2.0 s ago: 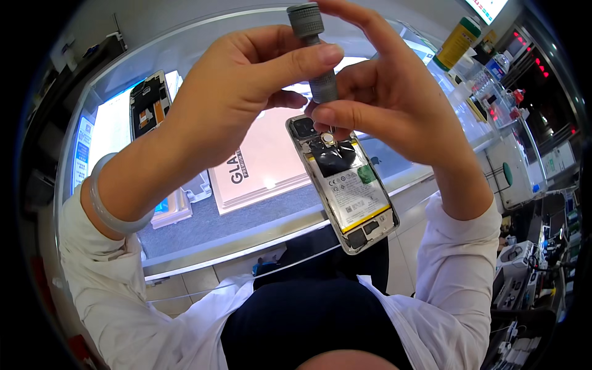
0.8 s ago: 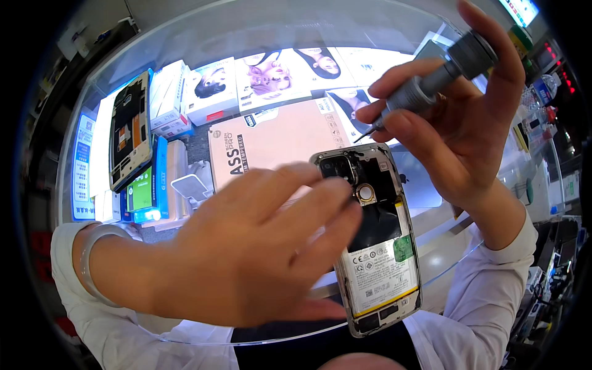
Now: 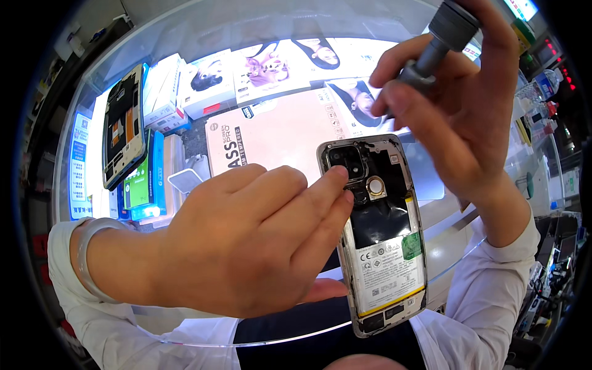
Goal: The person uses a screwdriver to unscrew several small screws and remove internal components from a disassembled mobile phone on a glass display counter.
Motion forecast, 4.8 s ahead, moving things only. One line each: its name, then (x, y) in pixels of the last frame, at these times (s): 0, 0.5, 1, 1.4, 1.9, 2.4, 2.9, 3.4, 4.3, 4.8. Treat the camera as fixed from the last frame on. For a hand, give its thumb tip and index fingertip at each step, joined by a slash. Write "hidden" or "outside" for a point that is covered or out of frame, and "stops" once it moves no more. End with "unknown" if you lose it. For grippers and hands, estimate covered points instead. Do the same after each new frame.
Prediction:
gray precision screwdriver: (424, 67) (397, 133) (393, 125) (403, 128) (381, 160) (429, 209) (399, 148) (406, 113) (401, 116) (407, 114)
right hand: (395, 98)/outside (390, 143)/(381, 130) (386, 136)/(378, 120) (389, 138)/(385, 124) (386, 168)/(379, 146) (434, 212)/(426, 196) (396, 152)/(382, 134) (401, 123)/(406, 106) (397, 135)/(401, 126) (407, 126)/(413, 114)

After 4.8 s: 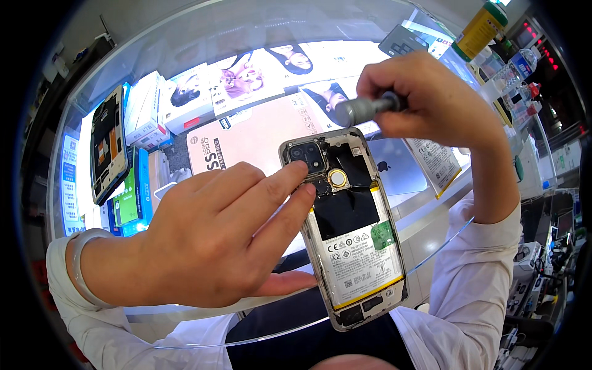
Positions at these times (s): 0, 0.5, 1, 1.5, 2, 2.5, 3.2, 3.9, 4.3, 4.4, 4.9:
gray precision screwdriver: (370, 108) (488, 23) (437, 18) (390, 65) (373, 80) (376, 48) (399, 43) (351, 65) stops
left hand: (308, 283)/(300, 191) (309, 283)/(301, 192) (301, 282)/(298, 190) (304, 280)/(301, 190) (303, 279)/(304, 190) (304, 276)/(305, 191) (306, 265)/(309, 192) (315, 274)/(301, 175) (300, 272)/(289, 152) (296, 268)/(288, 150) (288, 259)/(289, 134)
right hand: (371, 120)/(377, 108) (450, 20)/(444, 22) (398, 29)/(415, 36) (373, 84)/(380, 80) (366, 102)/(375, 94) (369, 56)/(374, 53) (420, 9)/(363, 5) (322, 88)/(351, 7) (320, 93)/(349, 5) stops

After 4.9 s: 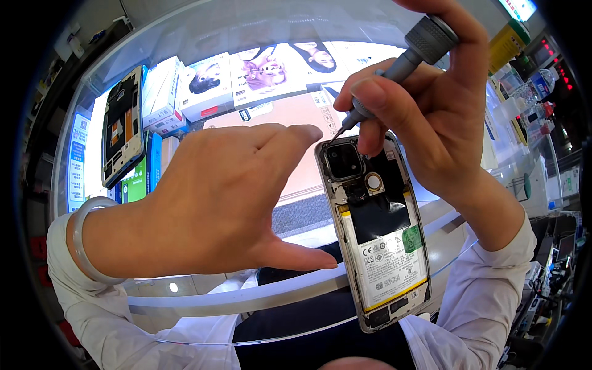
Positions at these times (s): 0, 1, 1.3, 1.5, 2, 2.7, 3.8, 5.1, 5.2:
gray precision screwdriver: (398, 71) (376, 75) (379, 80) (378, 82) (379, 73) (383, 77) (381, 75) (405, 76) (424, 60)
left hand: (306, 259)/(322, 132) (306, 256)/(346, 130) (307, 258)/(341, 129) (306, 259)/(338, 131) (305, 258)/(338, 131) (306, 260)/(335, 133) (308, 260)/(339, 128) (307, 161)/(309, 155) (309, 165)/(307, 159)
right hand: (361, 98)/(397, 9) (346, 118)/outside (352, 115)/outside (355, 115)/outside (360, 109)/outside (368, 112)/outside (378, 137)/outside (383, 111)/outside (404, 92)/outside

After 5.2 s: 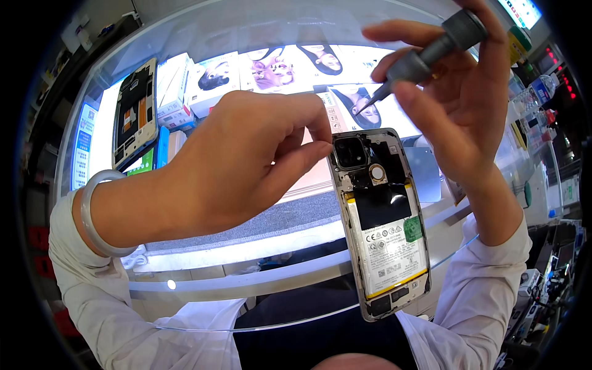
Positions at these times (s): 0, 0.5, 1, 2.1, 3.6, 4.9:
gray precision screwdriver: (424, 60) (428, 164) (404, 79) (441, 84) (418, 71) (410, 72)
left hand: (317, 155)/(316, 150) (343, 150)/(356, 153) (330, 242)/(366, 187) (331, 253)/(362, 205) (323, 248)/(352, 155) (326, 245)/(344, 160)
right hand: (406, 89)/outside (348, 158)/(354, 129) (375, 87)/(371, 73) (448, 45)/(441, 5) (383, 92)/(407, 18) (398, 109)/(399, 10)

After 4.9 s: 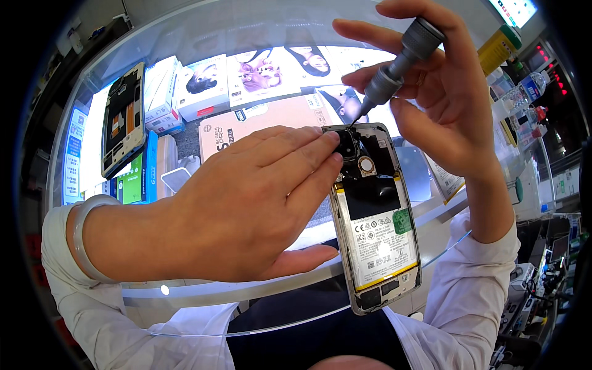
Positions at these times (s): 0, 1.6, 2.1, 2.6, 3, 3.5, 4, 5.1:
gray precision screwdriver: (395, 72) (394, 68) (393, 68) (395, 68) (394, 68) (394, 69) (395, 68) (404, 50)
left hand: (315, 247)/(330, 162) (313, 247)/(331, 162) (311, 249)/(331, 164) (314, 251)/(338, 172) (315, 250)/(336, 173) (312, 250)/(333, 164) stops
right hand: (383, 110)/(385, 10) (379, 107)/(385, 8) (376, 103)/(387, 8) (378, 104)/(388, 9) (376, 108)/(387, 12) (382, 107)/outside (370, 108)/(386, 8) (379, 63)/(388, 23)

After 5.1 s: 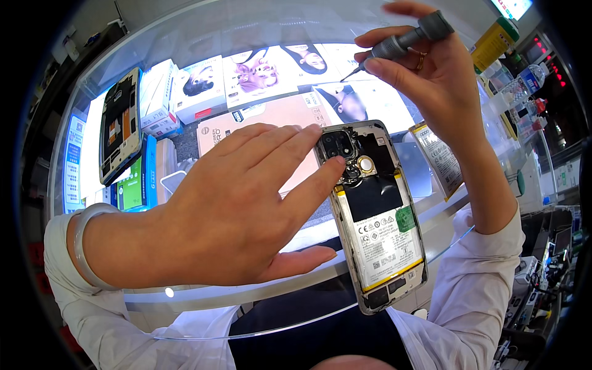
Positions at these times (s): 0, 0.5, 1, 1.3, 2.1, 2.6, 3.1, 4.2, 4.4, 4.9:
gray precision screwdriver: (400, 44) (404, 97) (408, 101) (410, 101) (413, 71) (407, 76) (400, 72) (406, 84) (404, 82) (402, 81)
right hand: (374, 58)/(382, 18) (357, 107)/(368, 88) (363, 100)/(361, 87) (364, 98)/(356, 88) (368, 104)/(416, 12) (354, 114)/(409, 12) (343, 101)/(398, 14) (402, 128)/(381, 20) (402, 122)/(390, 14) (399, 114)/(384, 11)

